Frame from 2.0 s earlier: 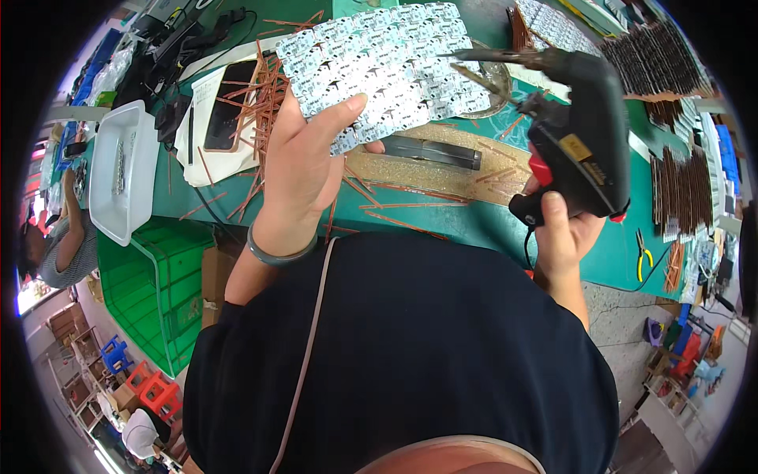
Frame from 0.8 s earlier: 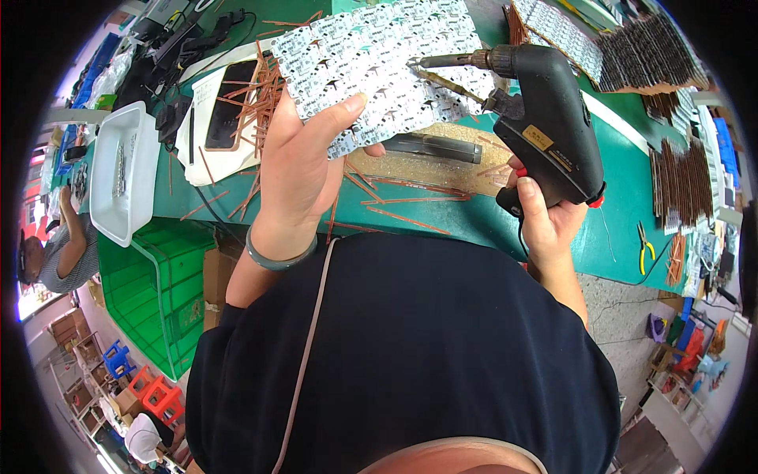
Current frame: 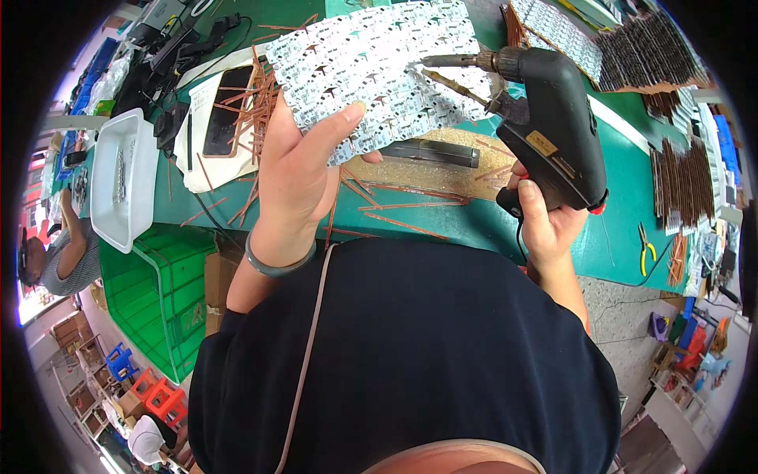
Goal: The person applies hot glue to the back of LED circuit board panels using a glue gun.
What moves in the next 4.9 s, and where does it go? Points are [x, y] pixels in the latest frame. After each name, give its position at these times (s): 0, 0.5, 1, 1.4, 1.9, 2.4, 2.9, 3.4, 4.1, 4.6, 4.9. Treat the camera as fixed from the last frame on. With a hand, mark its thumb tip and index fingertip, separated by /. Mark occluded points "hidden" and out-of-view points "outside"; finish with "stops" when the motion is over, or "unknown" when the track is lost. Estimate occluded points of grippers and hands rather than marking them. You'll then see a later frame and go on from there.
black soldering gun with red trigger: [553, 128] [553, 126] [553, 125] [544, 124] [538, 121] [561, 127] [533, 127] stops
white LED circuit board panel: [377, 75] [381, 78] [386, 82] [386, 83] [385, 82] [369, 75] [366, 77] [448, 142] [438, 157] [441, 181] [421, 160]
right hand: [515, 188]/[546, 146] [514, 186]/[541, 144] [529, 180]/[541, 146] [510, 186]/[530, 143] [509, 182]/[529, 141] [564, 147]/[547, 136] [552, 141]/[557, 148] [503, 141]/[502, 107] [475, 140]/[466, 118] [460, 146]/[427, 136] [465, 125]/[442, 136]

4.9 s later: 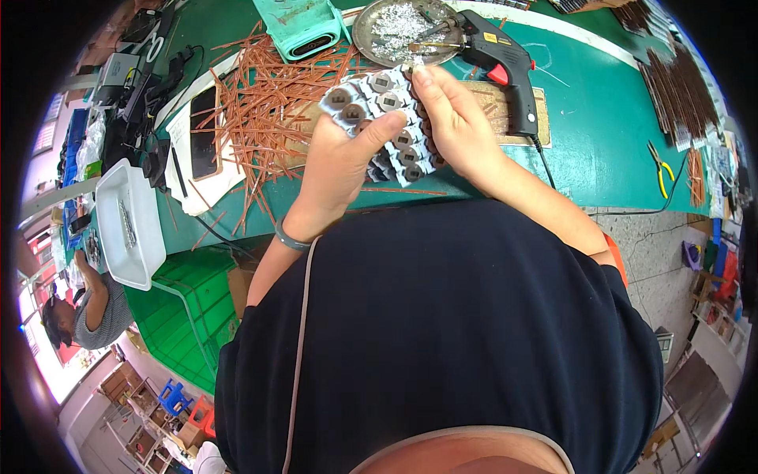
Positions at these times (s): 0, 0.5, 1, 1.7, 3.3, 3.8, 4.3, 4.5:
white LED circuit board panel: [387, 121] [379, 118] [373, 137] [421, 174] [397, 115] [301, 78] [126, 215] [126, 225]
left hand: [385, 110]/[386, 90] [361, 102]/[369, 87] [367, 133]/[385, 108] [401, 200]/[398, 162] [363, 105]/[417, 121] [259, 82]/[299, 71] [96, 211]/[91, 235] [107, 159]/[99, 169]
right hand: [418, 73]/[403, 92] [406, 118]/[387, 94] [393, 162]/[381, 107] [452, 190]/[433, 149] [503, 99]/[475, 88] unknown

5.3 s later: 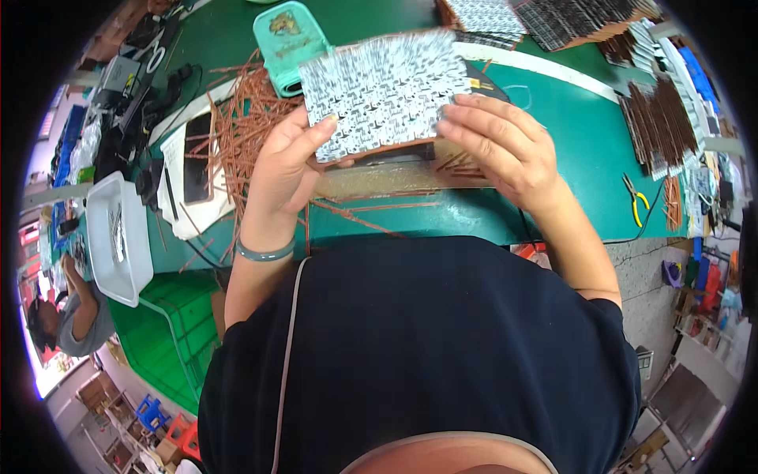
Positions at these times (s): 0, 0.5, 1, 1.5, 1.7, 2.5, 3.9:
white LED circuit board panel: [386, 95] [379, 133] [379, 112] [381, 98] [398, 123] [380, 134] [352, 96]
left hand: [321, 122]/[351, 109] [334, 156]/[336, 145] [336, 142]/[338, 121] [286, 154]/[270, 127] [262, 136]/[217, 98] [333, 161]/[328, 148] [299, 140]/[280, 119]
right hand: [470, 145]/[448, 123] [431, 138]/[436, 113] [423, 124]/[418, 107] [434, 122]/[426, 101] [437, 130]/[432, 105] [422, 148]/[426, 130] [389, 135]/[382, 124]

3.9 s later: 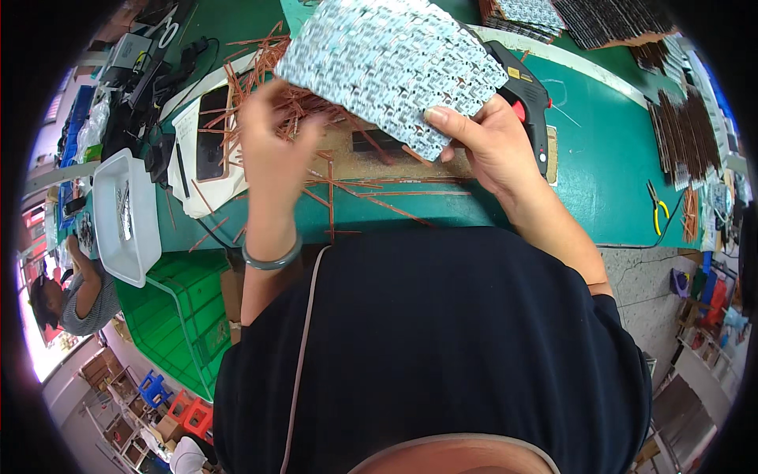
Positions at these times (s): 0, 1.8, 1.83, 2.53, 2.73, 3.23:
black soldering gun with red trigger: [523, 88] [523, 88] [523, 88] [523, 88] [523, 85] [582, 75]
white LED circuit board panel: [393, 69] [405, 125] [405, 125] [398, 144] [399, 146] [393, 151]
left hand: [328, 112]/[307, 89] [317, 132]/[331, 101] [317, 132]/[332, 100] [335, 127]/[339, 92] [344, 126]/[337, 94] [353, 128]/[347, 103]
right hand: [433, 114]/[423, 101] [493, 106]/[472, 106] [492, 106]/[473, 108] [515, 114]/[550, 94] [519, 126]/[552, 105] [551, 135]/[567, 102]

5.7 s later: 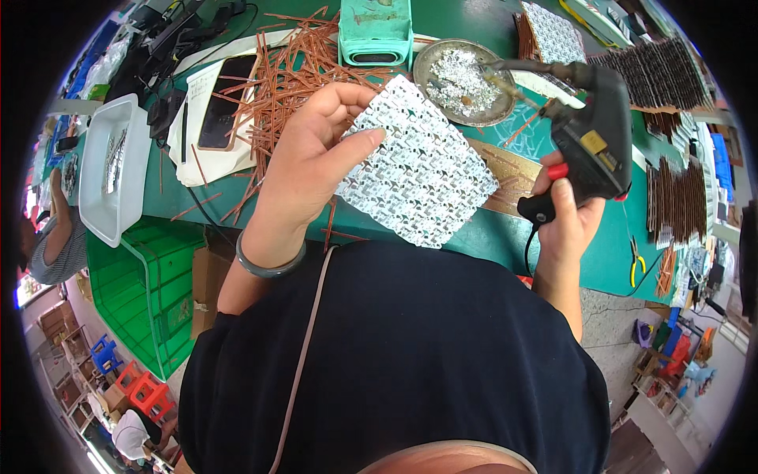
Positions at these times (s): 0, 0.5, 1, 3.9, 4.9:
black soldering gun with red trigger: [595, 135] [542, 125] [537, 130] [535, 136] [540, 120]
white LED circuit board panel: [416, 162] [416, 165] [415, 164] [415, 164] [432, 136]
left hand: [382, 133]/[383, 105] [382, 135]/[383, 106] [383, 135]/[385, 107] [382, 134]/[384, 106] [353, 109]/[366, 77]
right hand: [556, 179]/[559, 155] [518, 183]/[534, 149] [511, 188]/[530, 149] [508, 192]/[535, 152] [552, 130]/[558, 137]

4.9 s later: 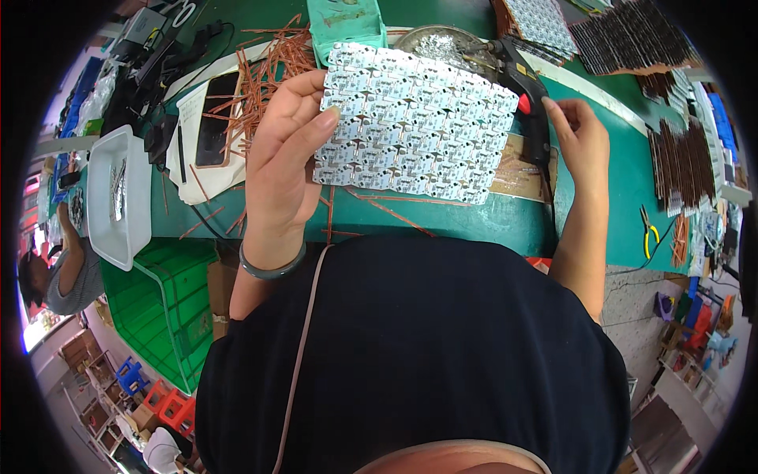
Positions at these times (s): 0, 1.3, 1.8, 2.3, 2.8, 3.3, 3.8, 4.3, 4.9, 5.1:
white LED circuit board panel: [412, 124] [427, 126] [433, 126] [435, 111] [441, 126] [436, 145] [438, 146] [446, 156] [432, 153] [440, 169]
left hand: [328, 109]/[339, 76] [334, 111]/[342, 79] [336, 113]/[338, 77] [344, 128]/[321, 73] [313, 88]/[354, 85] [335, 92]/[383, 88] [354, 85]/[407, 84] [332, 74]/[366, 101] [374, 101]/[401, 107] [373, 130]/[417, 150]
right hand: [544, 103]/[552, 110] [524, 124]/[504, 99] [531, 118]/[511, 93] [552, 116]/[521, 94] [513, 134]/[511, 102] [497, 138]/[484, 110] [503, 134]/[483, 108] [494, 136]/[476, 111] [452, 144]/[452, 112] [451, 145]/[419, 135]

